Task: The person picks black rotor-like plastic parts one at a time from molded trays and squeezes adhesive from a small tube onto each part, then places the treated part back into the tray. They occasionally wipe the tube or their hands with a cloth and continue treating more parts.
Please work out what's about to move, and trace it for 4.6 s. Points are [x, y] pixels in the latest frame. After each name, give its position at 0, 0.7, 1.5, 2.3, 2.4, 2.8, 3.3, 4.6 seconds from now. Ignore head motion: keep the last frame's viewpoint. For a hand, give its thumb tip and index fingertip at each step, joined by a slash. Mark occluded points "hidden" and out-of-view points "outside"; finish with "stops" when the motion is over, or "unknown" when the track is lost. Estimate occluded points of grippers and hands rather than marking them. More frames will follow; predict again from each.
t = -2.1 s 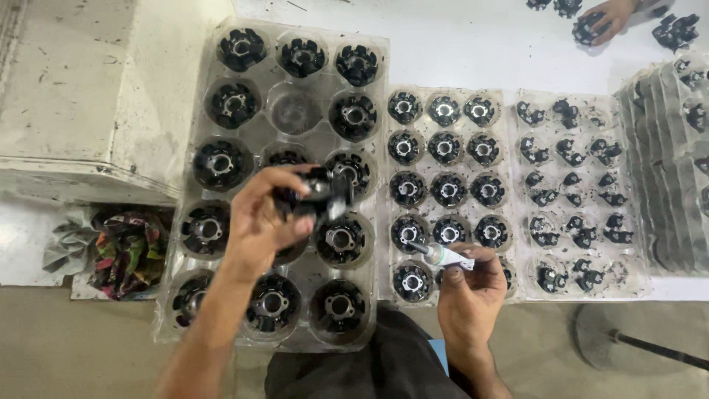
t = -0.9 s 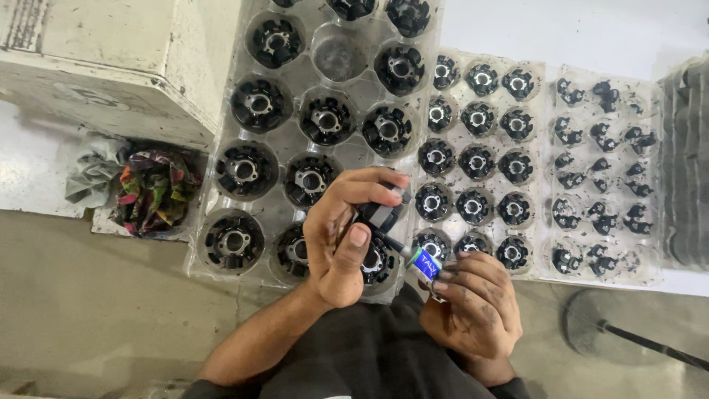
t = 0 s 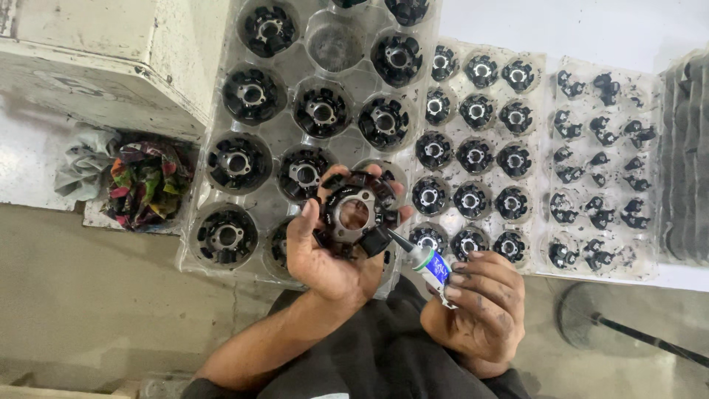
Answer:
small adhesive tube: [433, 268] [429, 259] [485, 217] [471, 210] [462, 215] [416, 264] [400, 278] [411, 269]
black rotor part: [356, 214] [365, 213] [331, 50] [336, 46] stops
black rotor part: [397, 59] [397, 59] [397, 59] [413, 130] [395, 157] [347, 220] [330, 245] [348, 219]
left hand: [305, 203]/[340, 170] [320, 188]/[361, 175] [321, 27]/[329, 17] [401, 144]/[392, 130] [373, 179]/[364, 128] [330, 238]/[352, 195] [335, 252]/[358, 212] [305, 199]/[344, 180]
right hand: [440, 276]/[456, 287] [451, 268]/[454, 272] [494, 225]/[508, 218] [479, 224]/[486, 210] [467, 229]/[483, 216] [420, 269]/[437, 276] [417, 292]/[418, 293] [433, 281]/[432, 288]

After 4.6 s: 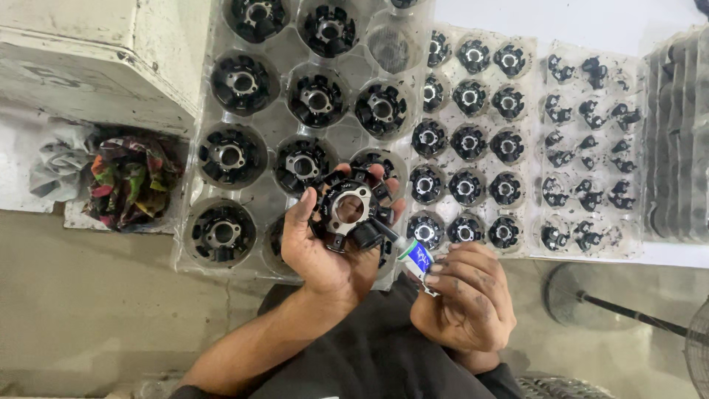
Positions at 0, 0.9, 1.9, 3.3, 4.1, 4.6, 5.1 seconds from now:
small adhesive tube: [417, 258] [500, 233] [542, 175] [486, 44] outside outside outside
black rotor part: [352, 209] [389, 50] [420, 48] [420, 48] [420, 48] [420, 48] hidden
clear molded tray of rotor parts: [470, 145] [470, 145] [470, 145] [461, 143] [472, 127] [532, 97] [379, 93]
left hand: [304, 190]/[344, 170] [382, 20]/[380, 17] [498, 304]/[505, 279] [437, 267]/[424, 271] [449, 250]/[433, 248] [476, 206]/[463, 205] [277, 285]/[254, 276]
right hand: [439, 269]/[438, 276] [496, 238]/[525, 241] [547, 184]/[540, 186] [488, 46]/[488, 43] [520, 9]/outside outside outside

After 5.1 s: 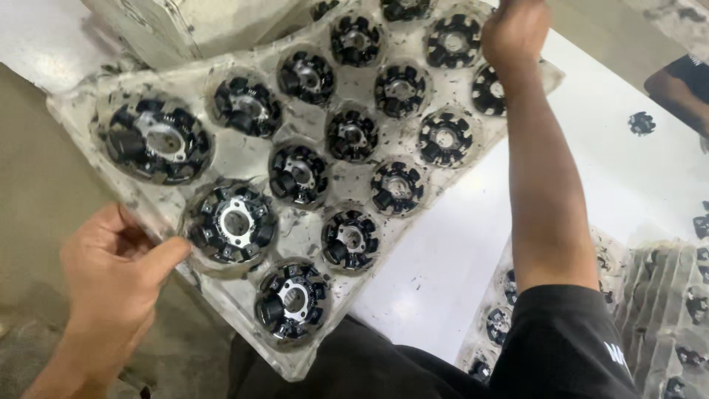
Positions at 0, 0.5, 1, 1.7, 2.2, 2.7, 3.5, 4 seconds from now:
small adhesive tube: [537, 50] outside [343, 64] [151, 113] [144, 151] [130, 170] [50, 136] [66, 124]
clear molded tray of rotor parts: [350, 137] [306, 121] [289, 123] stops
multicolored patterned cloth: [121, 119] [121, 119] [121, 119] [157, 128] [106, 111] [67, 116] outside outside
left hand: [185, 242]/[171, 222] [208, 265]/[201, 266] [110, 216]/[94, 208] [175, 158]/[177, 149] [144, 137]/[144, 131] [113, 146]/[131, 140] [58, 120]/[78, 115] [46, 95]/[76, 91]
right hand: [509, 3]/outside outside [347, 69]/[356, 66] [152, 120]/[158, 113] [141, 157]/[151, 159] [129, 167]/[135, 175] [55, 148]/[28, 119] [17, 107]/[73, 72]

